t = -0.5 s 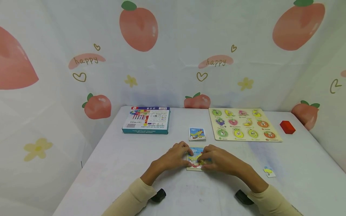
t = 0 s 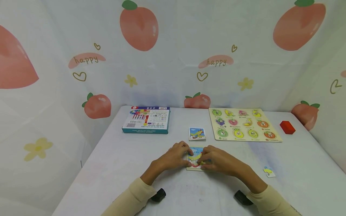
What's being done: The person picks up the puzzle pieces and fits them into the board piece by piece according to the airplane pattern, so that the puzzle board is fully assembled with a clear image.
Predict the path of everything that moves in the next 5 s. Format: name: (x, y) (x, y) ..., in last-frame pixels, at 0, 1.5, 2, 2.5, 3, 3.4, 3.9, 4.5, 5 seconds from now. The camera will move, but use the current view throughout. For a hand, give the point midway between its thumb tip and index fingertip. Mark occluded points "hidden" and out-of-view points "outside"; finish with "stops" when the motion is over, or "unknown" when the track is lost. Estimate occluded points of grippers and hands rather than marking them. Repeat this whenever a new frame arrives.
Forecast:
yellow and white puzzle piece: (269, 172) (269, 172) (269, 172) (269, 172) (269, 172) (269, 172) (267, 171) (264, 169) (244, 163)
right hand: (199, 168) (223, 162) (252, 165) (267, 170) (269, 174) (271, 174) (270, 174) (267, 173) (246, 168)

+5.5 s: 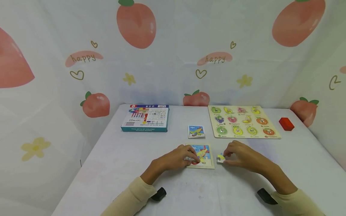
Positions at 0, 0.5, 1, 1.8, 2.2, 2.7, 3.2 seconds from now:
yellow and white puzzle piece: (221, 158) (210, 160) (206, 161) stops
right hand: (223, 162) (211, 164) (209, 165) (207, 165) stops

